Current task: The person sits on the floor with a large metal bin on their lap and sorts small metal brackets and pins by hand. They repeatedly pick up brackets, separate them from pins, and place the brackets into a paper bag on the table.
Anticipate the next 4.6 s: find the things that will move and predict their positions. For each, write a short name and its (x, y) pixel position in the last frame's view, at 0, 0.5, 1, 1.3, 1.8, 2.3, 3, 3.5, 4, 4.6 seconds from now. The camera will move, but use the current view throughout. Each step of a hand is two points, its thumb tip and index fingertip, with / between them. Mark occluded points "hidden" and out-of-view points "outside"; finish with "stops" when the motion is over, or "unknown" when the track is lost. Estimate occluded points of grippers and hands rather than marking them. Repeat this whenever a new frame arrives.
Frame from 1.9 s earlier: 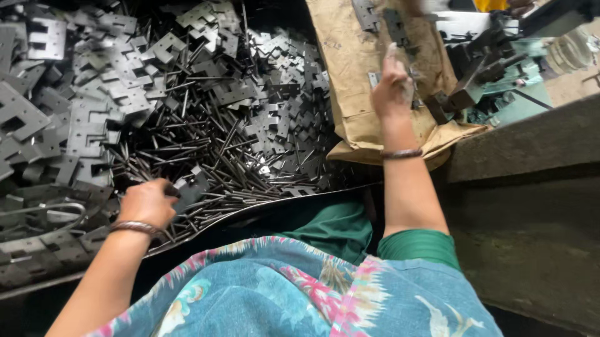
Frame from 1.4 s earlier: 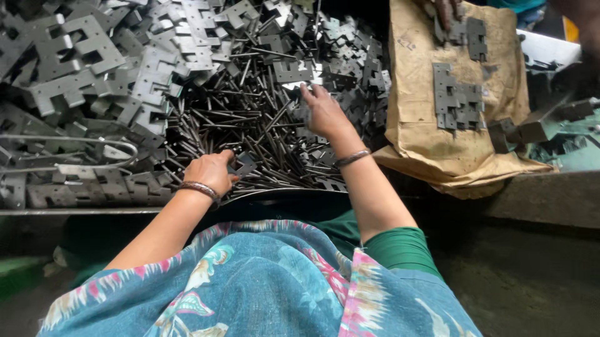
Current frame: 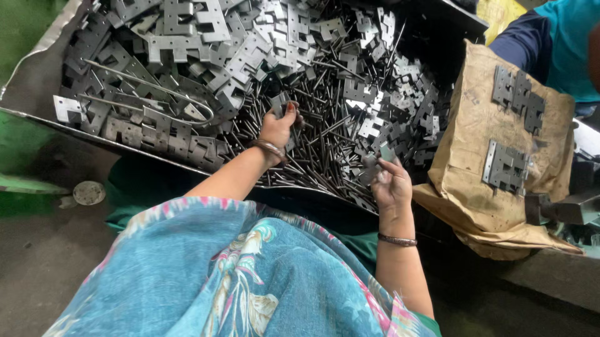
notched steel hinge bracket: (281, 108) (324, 142) (498, 152) (508, 170) (508, 170) (508, 170) (508, 170) hidden hidden hidden
notched steel hinge bracket: (378, 164) (328, 137) (507, 144) (522, 174) (522, 174) (522, 174) (522, 174) hidden hidden hidden
notched steel hinge bracket: hidden hidden (274, 53) (271, 100) (292, 135) (316, 159) (278, 138) (364, 163) (505, 154) (520, 167)
notched steel hinge bracket: hidden hidden hidden hidden hidden (391, 177) (371, 167) (376, 161) (509, 150) (528, 170)
left hand: (300, 108)/(301, 107) (336, 148)/(333, 144) (266, 80)/(253, 59) (289, 114)/(286, 113) (277, 127)/(295, 113) (310, 153)/(310, 151) (285, 124)/(290, 119) (347, 168)/(350, 148) (271, 125)/(265, 114) (249, 94)/(251, 96)
right hand: (384, 156)/(385, 147) (334, 168)/(333, 152) (499, 165)/(524, 151) (499, 163)/(504, 146) (384, 197)/(381, 181) (389, 184)/(390, 175) (369, 171)/(377, 145) (371, 176)/(372, 151) (509, 160)/(514, 137) (389, 204)/(398, 190)

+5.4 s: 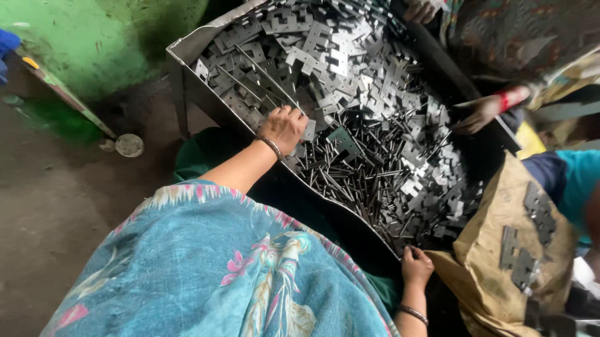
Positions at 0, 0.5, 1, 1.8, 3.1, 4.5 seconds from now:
U-shaped metal rod: (258, 82) (293, 76) (344, 66) hidden (349, 140) (388, 177)
bent steel hinge bracket: (307, 130) (312, 45) (295, 40) (405, 269) (284, 134) (281, 133)
left hand: (296, 131)/(298, 122) (318, 41)/(316, 36) (323, 27)/(322, 27) (411, 256)/(422, 265) (280, 137)/(294, 117) (274, 136)/(286, 124)
right hand: (407, 242)/(411, 242) (406, 242)/(409, 241) (370, 213)/(373, 199) (381, 250)/(390, 226) (360, 181)/(375, 147) (377, 206)/(401, 179)

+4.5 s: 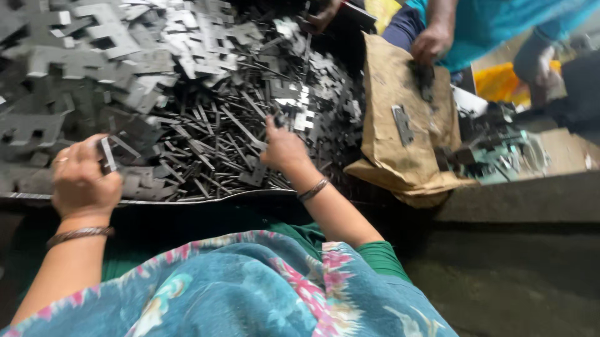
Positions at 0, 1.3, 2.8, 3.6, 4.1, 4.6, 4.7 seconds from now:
U-shaped metal rod: (258, 117) (339, 139) (328, 168) (330, 129) (314, 127) (213, 128) (243, 120)
bent steel hinge bracket: (107, 155) (119, 163) (116, 168) (84, 162) (103, 167) (93, 163) (94, 167)
left hand: (102, 163)/(101, 143) (103, 165)/(113, 157) (102, 172)/(113, 164) (85, 163)/(95, 159) (99, 162)/(108, 155) (91, 163)/(101, 157) (90, 162)/(101, 158)
right hand: (267, 151)/(270, 109) (338, 158)/(342, 159) (334, 183)/(323, 165) (330, 129)/(330, 129) (310, 119)/(315, 120) (206, 124)/(214, 112) (237, 112)/(242, 100)

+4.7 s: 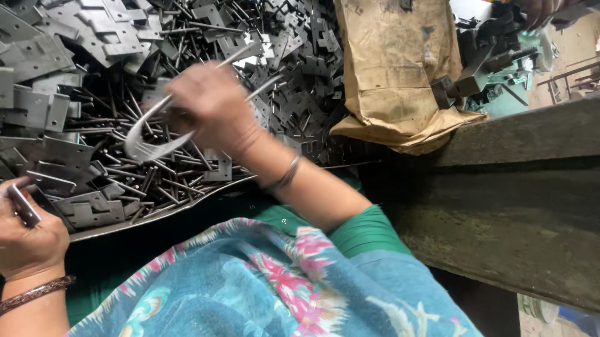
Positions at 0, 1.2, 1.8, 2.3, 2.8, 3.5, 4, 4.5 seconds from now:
U-shaped metal rod: (192, 112) (317, 119) (285, 54) (314, 109) (300, 65) (86, 71) outside outside
bent steel hinge bracket: (23, 206) (35, 226) (34, 222) (32, 218) (23, 210) (49, 209) (49, 208) (60, 197)
left hand: (16, 201)/(28, 193) (32, 213)/(44, 204) unknown
right hand: (179, 108)/(180, 92) (313, 116)/(322, 119) (257, 44)/(250, 49) (306, 104)/(313, 111) (293, 53)/(287, 66) (49, 73)/(23, 49) (225, 163)/(211, 125) (276, 176)/(264, 162)

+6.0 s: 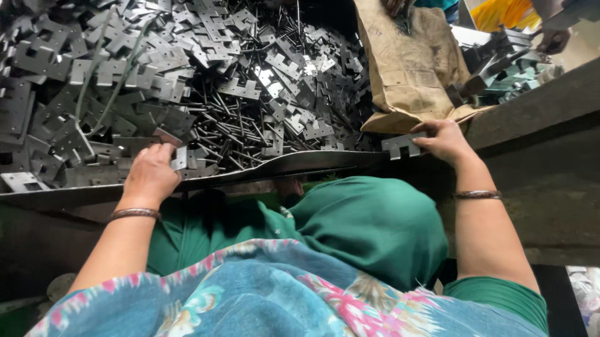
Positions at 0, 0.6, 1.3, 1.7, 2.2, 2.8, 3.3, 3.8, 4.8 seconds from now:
bent steel hinge bracket: (180, 158) (240, 75) (329, 42) outside (416, 7) outside stops
notched steel hinge bracket: (403, 145) (329, 36) (350, 18) outside (417, 12) outside stops
notched steel hinge bracket: hidden hidden hidden hidden hidden (273, 112) (236, 87) (232, 83) (414, 47)
notched steel hinge bracket: hidden hidden hidden hidden hidden (305, 73) (318, 64) (304, 75) (414, 42)
left hand: (171, 166)/(171, 152) (216, 115)/(217, 106) (292, 103)/(293, 98) (282, 60)/(300, 62) (301, 125)/(289, 96) (282, 106)/(288, 93) (255, 79)/(246, 65) (253, 54)/(256, 54) (173, 51)/(159, 50)
right hand: (416, 140)/(414, 130) (330, 63)/(328, 57) (332, 91)/(326, 81) (318, 84)/(313, 56) (406, 44)/(409, 32) (308, 82)/(306, 68) (327, 40)/(325, 42) (314, 64)/(307, 51) (411, 64)/(419, 41)

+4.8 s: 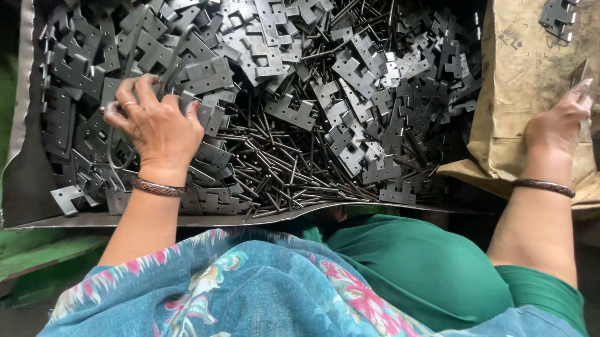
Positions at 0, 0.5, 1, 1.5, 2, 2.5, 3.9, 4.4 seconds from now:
notched steel hinge bracket: (579, 75) (549, 104) (549, 104) (549, 104) (549, 104) (549, 104) (549, 104) hidden
notched steel hinge bracket: (581, 71) (556, 110) (556, 110) (556, 110) (556, 110) (556, 110) (556, 110) hidden
notched steel hinge bracket: (192, 110) (194, 75) (269, 128) (287, 131) (531, 76) (578, 79) (589, 118) hidden
notched steel hinge bracket: (292, 112) (284, 107) (341, 92) (316, 108) (552, 71) (590, 76) (598, 122) hidden
notched steel hinge bracket: hidden hidden hidden hidden (283, 62) (276, 66) (290, 126) (340, 108)
notched steel hinge bracket: hidden hidden hidden hidden hidden hidden (381, 111) (351, 101)
left hand: (194, 109)/(179, 110) (151, 80)/(188, 78) (256, 128)/(257, 130) (273, 103)/(297, 97) (287, 88)/(284, 58) (285, 96)/(291, 86) (299, 110)/(305, 99) (348, 142)/(322, 98)
right hand: (556, 117)/(589, 80) (306, 151)/(287, 112) (360, 100)/(352, 88) (335, 131)/(329, 113) (518, 89)/(538, 58) (562, 96)/(566, 80) (382, 124)/(379, 113) (359, 128)/(355, 93)

